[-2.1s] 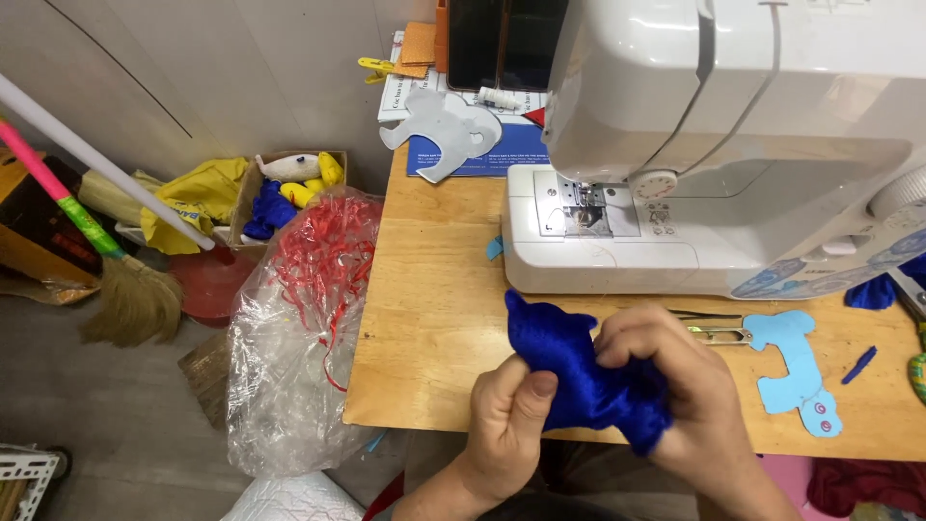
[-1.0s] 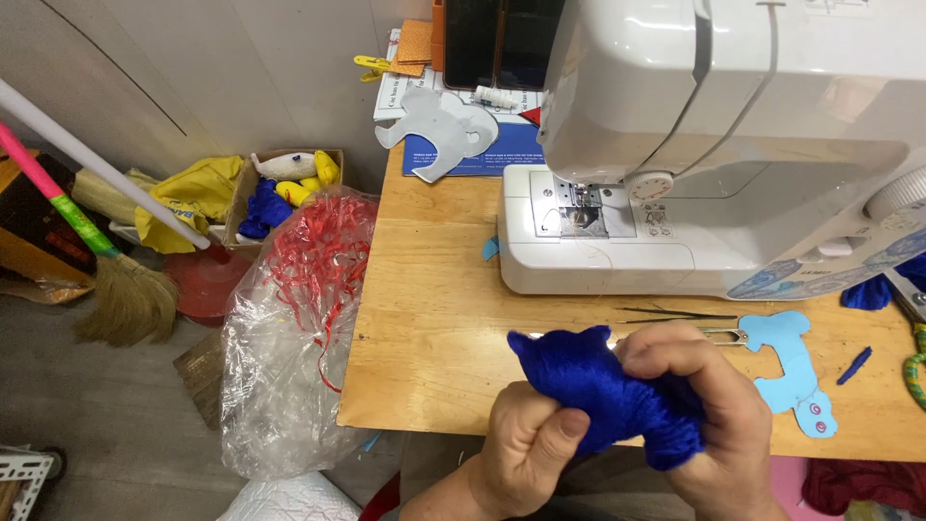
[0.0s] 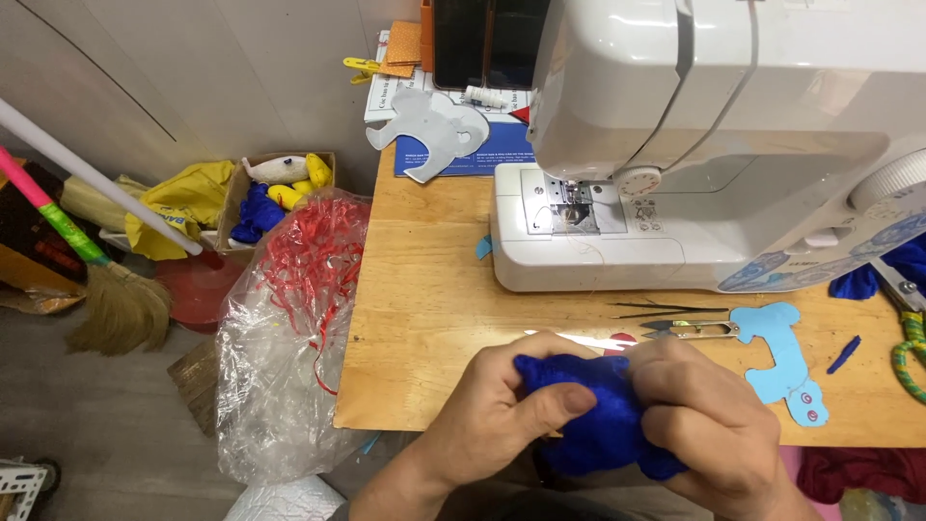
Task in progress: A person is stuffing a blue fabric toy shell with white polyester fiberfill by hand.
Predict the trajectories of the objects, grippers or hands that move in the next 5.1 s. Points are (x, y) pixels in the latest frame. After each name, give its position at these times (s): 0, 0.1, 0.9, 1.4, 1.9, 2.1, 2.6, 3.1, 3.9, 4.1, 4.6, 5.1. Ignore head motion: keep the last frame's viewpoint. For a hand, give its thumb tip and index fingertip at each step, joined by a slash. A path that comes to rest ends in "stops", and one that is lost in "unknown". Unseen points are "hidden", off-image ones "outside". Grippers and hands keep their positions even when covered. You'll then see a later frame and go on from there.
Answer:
blue fabric toy shell: (596, 412) (616, 423) (603, 402) (594, 401) (590, 376) (600, 371) (593, 369) (573, 369) (541, 370) (521, 369) (491, 338) (486, 340)
left hand: (589, 394)/(592, 372) (606, 405)/(601, 383) (572, 368)/(580, 329) (635, 433)/(595, 397) (577, 377)/(571, 324) (573, 376)/(555, 316) (525, 343)/(527, 323) (532, 362)/(518, 324) (509, 390)/(500, 334) (484, 390)/(472, 343) (445, 337)/(434, 298) (451, 350)/(444, 316)
right hand: (635, 432)/(660, 440) (635, 436)/(671, 440) (626, 413)/(636, 389) (615, 434)/(646, 418) (612, 370)/(621, 356) (624, 372)/(635, 362) (619, 368)/(632, 365) (633, 387)/(639, 357) (599, 384)/(609, 356) (581, 387)/(585, 357) (585, 374)/(579, 361) (556, 376)/(544, 360)

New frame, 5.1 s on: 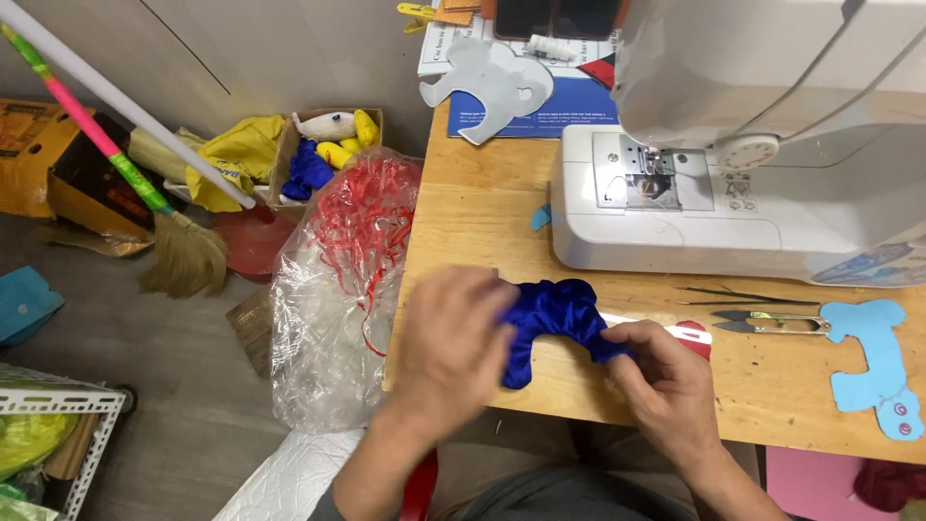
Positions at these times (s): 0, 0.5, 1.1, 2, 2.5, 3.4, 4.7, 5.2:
blue fabric toy shell: (547, 316) (515, 309) (515, 305) (510, 300) (517, 298) (512, 312) (524, 274) (550, 270)
wad of white fiberfill: hidden hidden hidden hidden hidden (269, 376) (604, 329) (587, 345)
left hand: (511, 324)/(508, 289) (327, 331)/(335, 308) (364, 296)/(409, 297) (369, 322)/(394, 320) (389, 305)/(406, 310) (280, 385)/(246, 352) (581, 320)/(590, 337) (577, 323)/(580, 292)
right hand: (618, 357)/(605, 340) (600, 344)/(588, 326) (591, 340)/(587, 325) (590, 337)/(584, 321) (597, 334)/(589, 323) (590, 334)/(594, 316) (608, 320)/(606, 306) (608, 326)/(608, 320)

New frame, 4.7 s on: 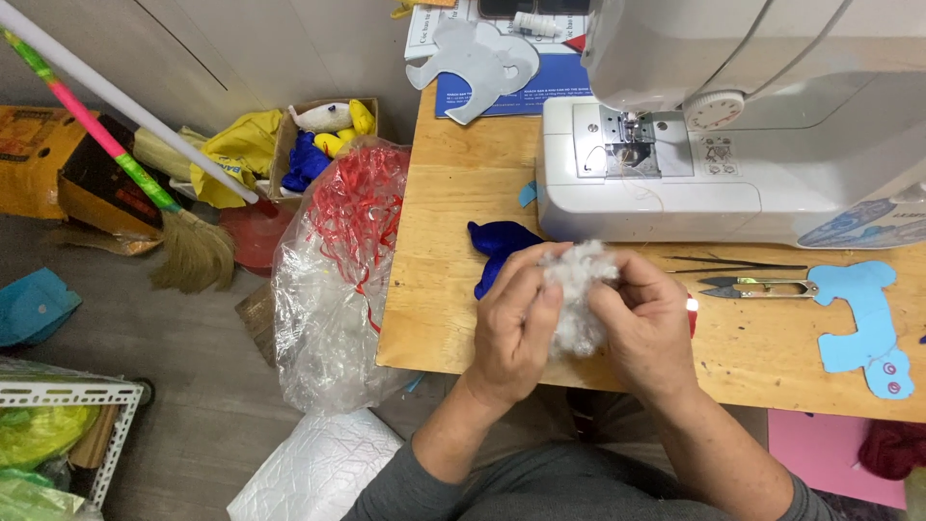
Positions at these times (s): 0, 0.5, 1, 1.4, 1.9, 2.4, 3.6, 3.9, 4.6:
blue fabric toy shell: (502, 246) (528, 241) (528, 239) (513, 239) (504, 225) (506, 238) (533, 267) (532, 261) (533, 255)
wad of white fiberfill: (577, 294) (564, 312) (541, 294) (559, 318) (549, 316) (533, 325) (558, 350) (578, 334) (566, 340)
left hand: (551, 284)/(563, 301) (556, 292)/(557, 261) (536, 294)/(523, 257) (565, 302)/(556, 249) (533, 279)/(541, 261) (535, 316)/(543, 277) (553, 322)/(558, 303) (555, 335)/(543, 290) (546, 310)/(548, 294)
right hand: (584, 287)/(581, 273) (585, 294)/(584, 288) (563, 296)/(570, 290) (572, 288)/(578, 288) (564, 294)/(567, 289) (559, 287)/(562, 282) (576, 342)/(578, 338) (603, 325)/(597, 316) (582, 344)/(575, 339)

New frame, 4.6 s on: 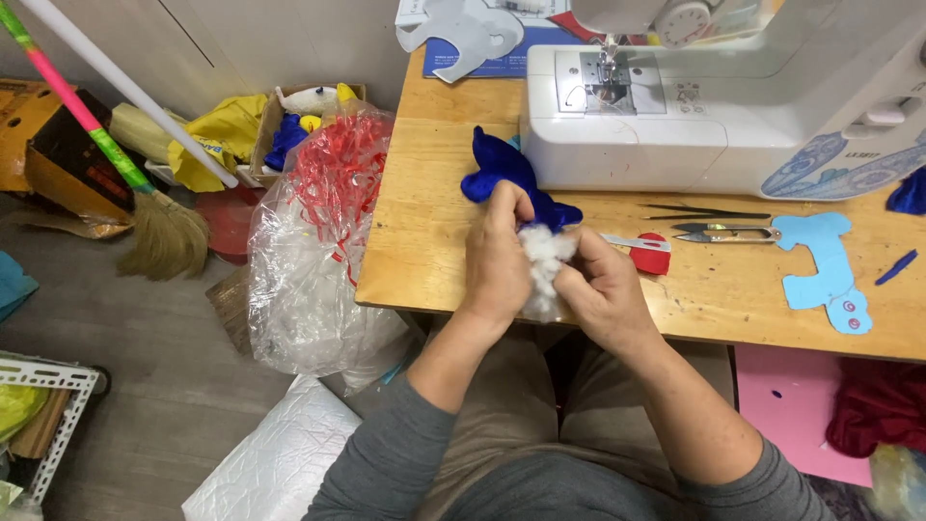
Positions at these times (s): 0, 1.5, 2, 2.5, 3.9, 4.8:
blue fabric toy shell: (514, 177) (510, 189) (514, 193) (512, 189) (514, 191) (500, 195)
wad of white fiberfill: (544, 263) (542, 256) (537, 265) (520, 246) (524, 257) (528, 259)
left hand: (525, 236)/(527, 215) (539, 238)/(529, 222) (557, 253)/(556, 236) (525, 246)/(516, 217) (547, 253)/(545, 226) (532, 257)/(534, 223)
right hand: (560, 267)/(553, 261) (563, 267)/(560, 261) (553, 260)/(553, 259) (537, 271)/(539, 272) (550, 260)/(549, 260) (551, 260)/(550, 255)

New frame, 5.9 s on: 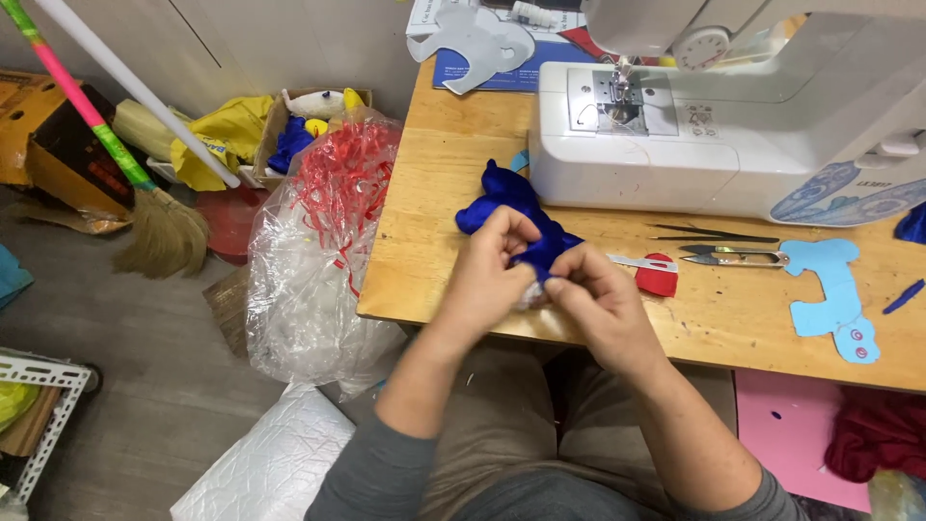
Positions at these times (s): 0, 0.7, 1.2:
wad of white fiberfill: (532, 292) (564, 241) hidden
left hand: (526, 270)/(538, 233) (551, 258)/(565, 252) (533, 274)/(508, 286)
right hand: (553, 282)/(551, 277) (572, 269)/(572, 265) (562, 282)/(560, 298)

